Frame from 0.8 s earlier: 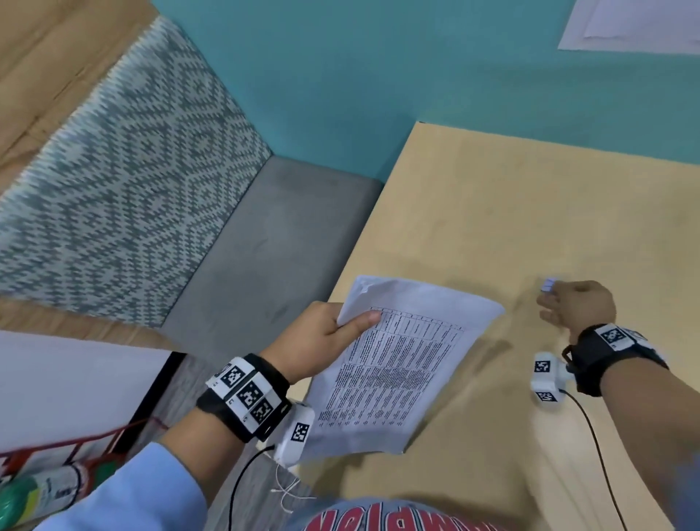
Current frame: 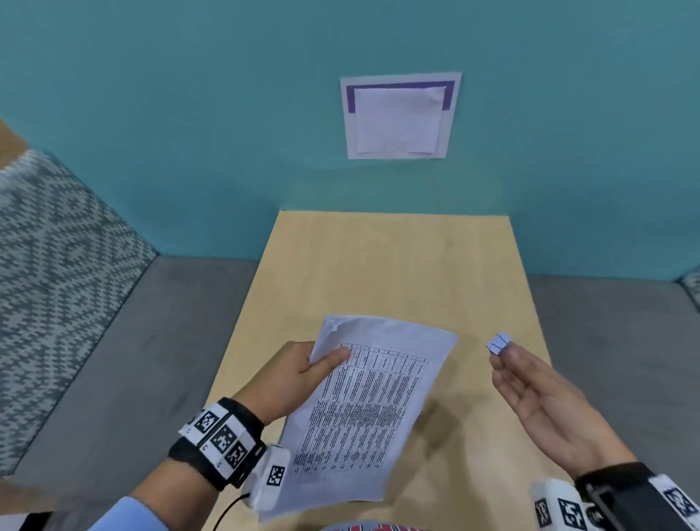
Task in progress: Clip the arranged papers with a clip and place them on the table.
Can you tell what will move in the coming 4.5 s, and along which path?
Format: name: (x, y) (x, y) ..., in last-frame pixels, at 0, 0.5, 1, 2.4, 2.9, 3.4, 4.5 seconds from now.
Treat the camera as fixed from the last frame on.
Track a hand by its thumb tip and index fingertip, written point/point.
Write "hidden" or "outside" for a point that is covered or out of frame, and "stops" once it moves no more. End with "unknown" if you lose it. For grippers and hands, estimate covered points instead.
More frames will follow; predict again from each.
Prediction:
stack of printed papers: (361, 411) (375, 425) (366, 415) (382, 417) (408, 397) (389, 428) (390, 371)
small light blue binder clip: (499, 344) (461, 335) (440, 335) (411, 359) (398, 360) (389, 361) (389, 294)
left hand: (343, 351)/(311, 380) (357, 362)/(330, 389) (359, 368)/(320, 396) (373, 380)/(374, 339) (386, 357)/(400, 355) (404, 382)/(389, 370) (345, 396)/(354, 378)
right hand: (513, 354)/(499, 343) (489, 356)/(469, 326) (458, 354)/(452, 341) (424, 372)/(417, 366) (423, 365)/(410, 362) (408, 365)/(402, 366) (434, 381)/(429, 371)

